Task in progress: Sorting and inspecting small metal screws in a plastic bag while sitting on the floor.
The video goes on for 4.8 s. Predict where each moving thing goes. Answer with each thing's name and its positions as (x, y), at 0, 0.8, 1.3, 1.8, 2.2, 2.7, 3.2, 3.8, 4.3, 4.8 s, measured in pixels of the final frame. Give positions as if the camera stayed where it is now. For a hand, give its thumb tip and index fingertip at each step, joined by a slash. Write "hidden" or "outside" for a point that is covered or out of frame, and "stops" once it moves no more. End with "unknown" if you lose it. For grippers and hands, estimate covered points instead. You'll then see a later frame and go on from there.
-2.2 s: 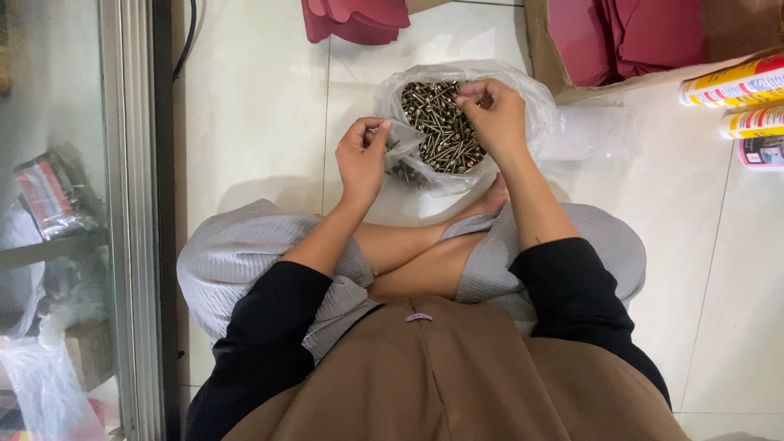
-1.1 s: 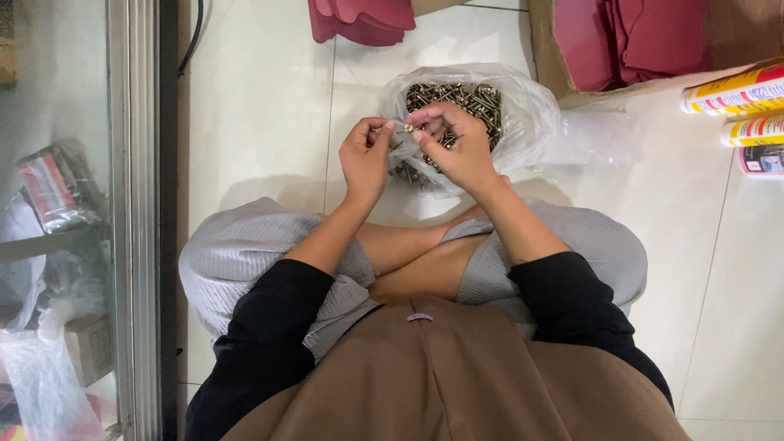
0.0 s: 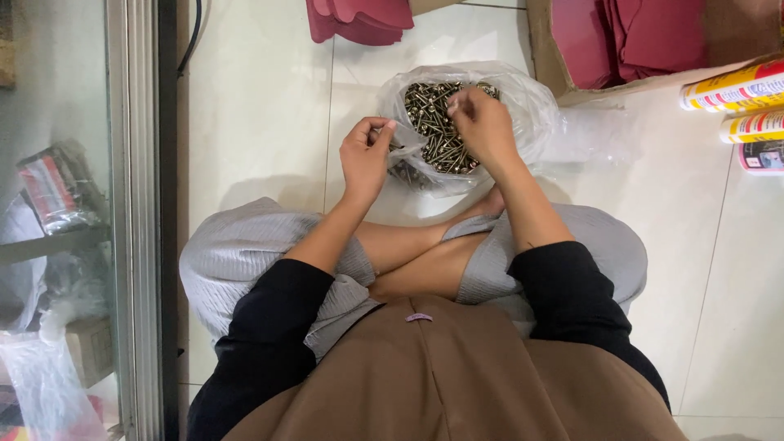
right hand: (450, 112)/(447, 104) (456, 116)/(451, 109) (486, 141)/(484, 136) (459, 120)/(462, 119) (430, 119)/(425, 107) (446, 137)/(442, 133) (440, 162)/(437, 160) (407, 126)/(413, 114) (453, 155)/(448, 151) (450, 126)/(449, 124)

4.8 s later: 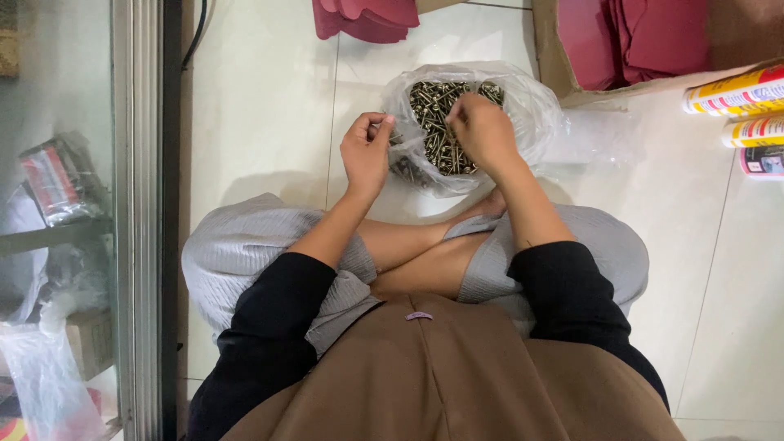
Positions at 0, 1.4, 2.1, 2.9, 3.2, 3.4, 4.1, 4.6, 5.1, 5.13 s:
right hand: (455, 124)/(453, 122) (425, 118)/(432, 112) (454, 133)/(470, 123) (421, 118)/(423, 112) (461, 116)/(460, 112) (454, 146)/(453, 141) (447, 150)/(446, 148) (415, 128)/(421, 112) (462, 147)/(457, 139) (461, 148)/(456, 140)

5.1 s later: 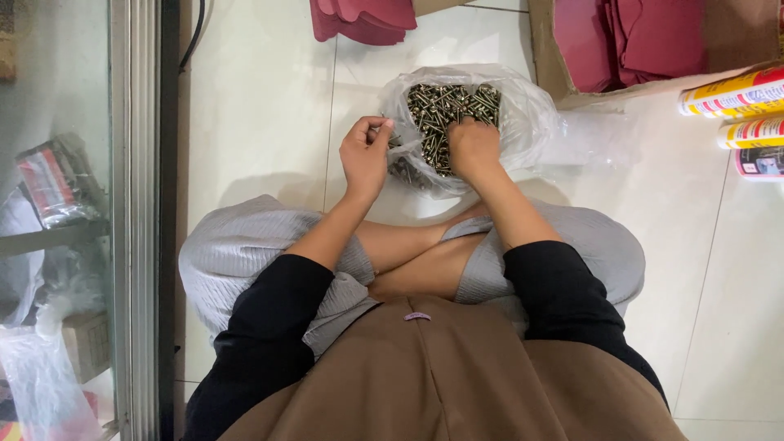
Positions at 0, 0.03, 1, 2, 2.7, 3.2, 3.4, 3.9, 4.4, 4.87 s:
right hand: (460, 150)/(455, 141) (460, 150)/(455, 142) (416, 132)/(409, 111) (446, 168)/(447, 168) (414, 134)/(414, 116) (453, 146)/(447, 140) (454, 159)/(451, 156) (453, 108)/(457, 106) (449, 121)/(447, 115) (419, 143)/(408, 131)

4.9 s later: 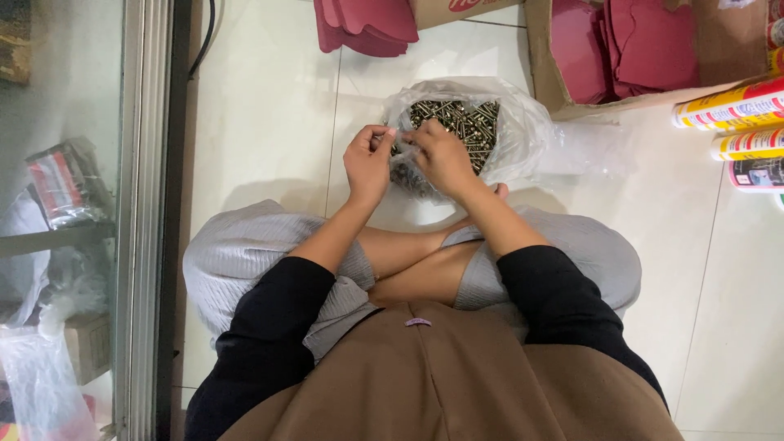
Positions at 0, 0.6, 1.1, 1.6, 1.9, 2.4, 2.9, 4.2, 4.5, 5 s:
left hand: (388, 133)/(393, 135) (383, 128)/(387, 131) (386, 131)/(392, 133) (388, 126)/(393, 130) (393, 132)/(395, 134) (400, 136)/(396, 136) (406, 131)/(401, 139) (400, 124)/(398, 131) (414, 134)/(409, 140) (402, 125)/(402, 123)
right hand: (419, 149)/(408, 138) (422, 153)/(426, 155) (398, 147)/(396, 139) (466, 134)/(474, 122) (470, 150)/(474, 135) (452, 166)/(451, 149) (447, 123)/(444, 120) (456, 153)/(457, 148) (450, 157)/(452, 153) (456, 109)/(451, 102)

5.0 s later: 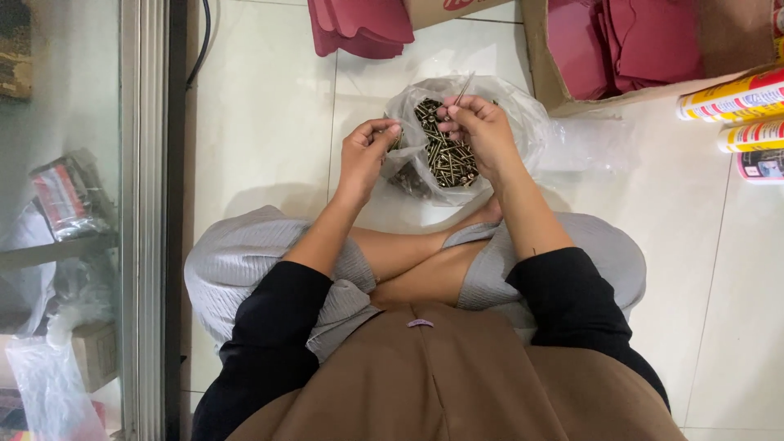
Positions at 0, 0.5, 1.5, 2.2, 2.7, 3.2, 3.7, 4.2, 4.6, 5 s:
left hand: (396, 127)/(397, 125) (389, 130)/(391, 122) (388, 159)/(392, 125) (387, 161)/(393, 127) (390, 142)/(393, 127) (385, 127)/(388, 127) stops
right hand: (450, 109)/(446, 102) (448, 122)/(447, 118) (465, 95)/(471, 97) (448, 152)/(447, 149) (465, 101)/(469, 98) (429, 116)/(432, 105) (437, 140)/(439, 139) (420, 125)/(421, 112) (434, 158)/(440, 150) (427, 141)/(434, 136)

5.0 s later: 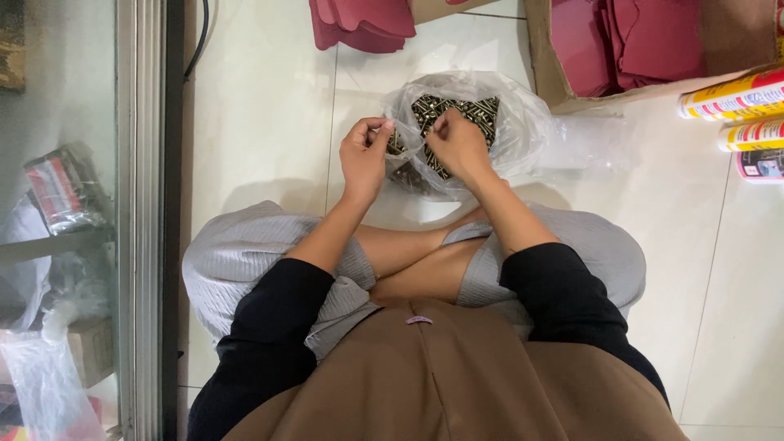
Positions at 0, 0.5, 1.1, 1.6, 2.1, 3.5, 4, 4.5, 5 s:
small clear plastic bag of screws: (397, 142) (397, 142) (398, 143) (399, 143) (396, 140) (409, 109) (497, 12) (510, 0) (511, 2)
left hand: (387, 124)/(389, 125) (387, 123)/(392, 125) (388, 127)/(391, 127) (388, 125)/(392, 127) (385, 123)/(388, 124) (385, 124)/(370, 114) (340, 100)/(355, 103) (432, 168)/(440, 136) (418, 159)/(408, 138)
right hand: (429, 137)/(436, 132) (406, 144)/(399, 125) (449, 136)/(454, 129) (447, 131)/(453, 131) (416, 129)/(433, 134) (446, 79)/(427, 78) outside outside (564, 143)/(564, 137)

